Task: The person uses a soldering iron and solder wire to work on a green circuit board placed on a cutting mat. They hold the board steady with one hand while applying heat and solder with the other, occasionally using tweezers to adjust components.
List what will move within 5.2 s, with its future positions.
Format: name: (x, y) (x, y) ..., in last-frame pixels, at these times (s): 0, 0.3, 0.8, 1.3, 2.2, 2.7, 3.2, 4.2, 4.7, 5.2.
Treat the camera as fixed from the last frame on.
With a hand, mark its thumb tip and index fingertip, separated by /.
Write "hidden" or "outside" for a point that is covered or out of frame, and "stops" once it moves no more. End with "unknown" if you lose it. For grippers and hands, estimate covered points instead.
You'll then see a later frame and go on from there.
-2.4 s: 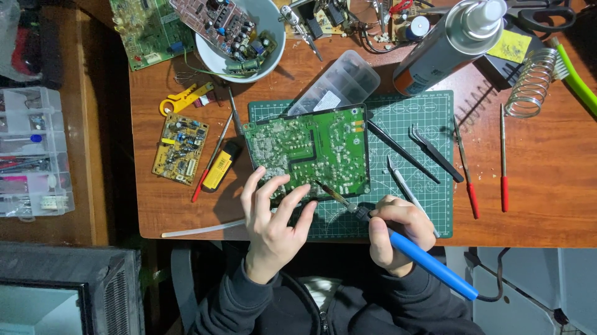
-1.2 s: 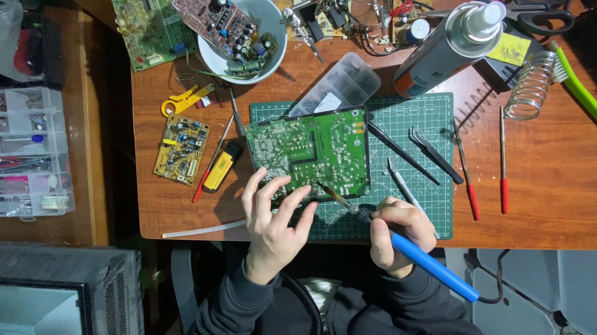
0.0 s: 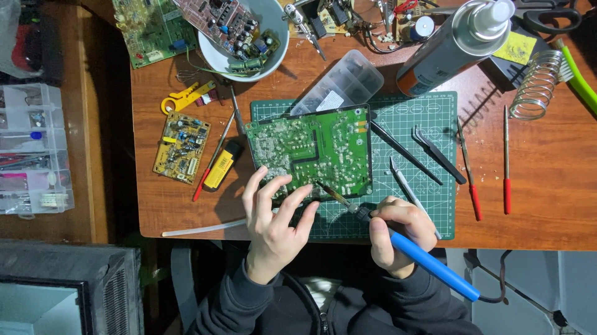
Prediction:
right hand: (374, 215)/(370, 217) (371, 213)/(370, 216) (367, 211)/(364, 213) (365, 212)/(362, 211) (366, 213)/(363, 212) (365, 214)/(363, 211) (364, 215)/(363, 213) (379, 222)/(383, 229) stops

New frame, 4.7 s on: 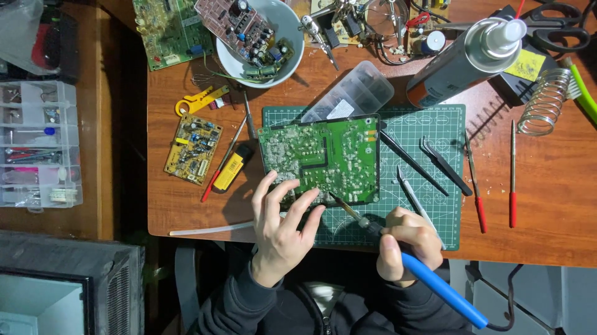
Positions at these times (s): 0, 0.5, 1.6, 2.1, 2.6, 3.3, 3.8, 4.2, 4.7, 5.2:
blue-handled soldering iron: (409, 262) (409, 262) (410, 262) (410, 261) (407, 258) (432, 263) (521, 311) (522, 295) (553, 310) (571, 323)
silver craft knife: (418, 204) (418, 204) (418, 204) (418, 204) (418, 204) (418, 204) (426, 221) (438, 246) outside outside
left hand: (321, 202)/(316, 190) (321, 203)/(317, 191) (322, 205)/(317, 192) (322, 206)/(317, 192) (319, 205)/(312, 192) (274, 215)/(262, 214) (428, 229)/(429, 228) (411, 232)/(416, 225) (438, 193)/(436, 190) (473, 188)/(467, 191)
right hand: (388, 233)/(391, 238) (386, 232)/(389, 240) (388, 232)/(391, 240) (386, 231)/(389, 239) (386, 229)/(387, 237) (430, 243)/(425, 244) (537, 301)/(517, 287) (535, 277)/(518, 274) (583, 296)/(553, 285) outside/(570, 299)

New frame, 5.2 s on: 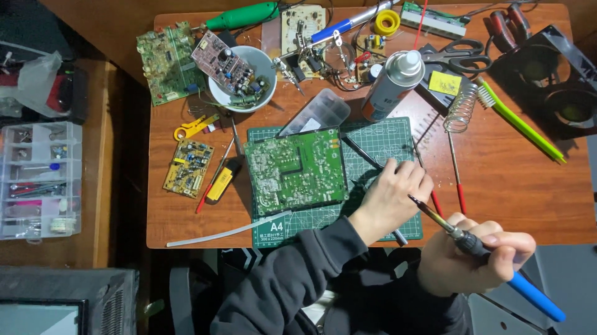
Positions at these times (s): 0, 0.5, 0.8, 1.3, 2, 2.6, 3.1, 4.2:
blue-handled soldering iron: (490, 261) (515, 267) (502, 261) (406, 225) (391, 228) stops
black curved tweezers: (410, 170) (413, 168) (367, 216) (282, 234) (287, 219) (300, 219) (305, 214) (305, 218)
left hand: (423, 180)/(420, 184) (429, 183)/(428, 189) (353, 233)/(351, 229) (281, 235)/(275, 233) (292, 232)/(290, 224) (296, 222)/(298, 214) stops
right hand: (506, 243)/(488, 244) (557, 266)/(526, 257) (520, 254)/(498, 246) (404, 209)/(399, 214) (389, 215)/(383, 216) (387, 214)/(382, 217) (385, 212)/(380, 216) (383, 212)/(378, 214)

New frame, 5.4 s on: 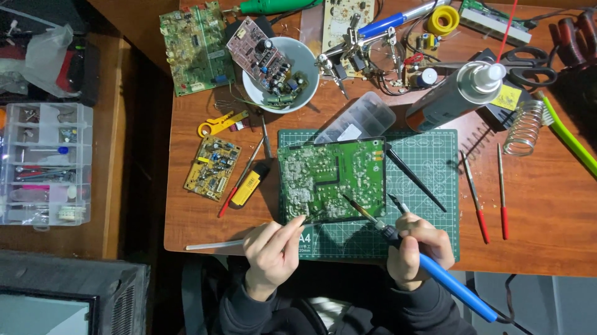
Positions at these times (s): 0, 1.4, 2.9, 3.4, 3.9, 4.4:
right hand: (411, 237)/(409, 240) (397, 237)/(398, 244) stops

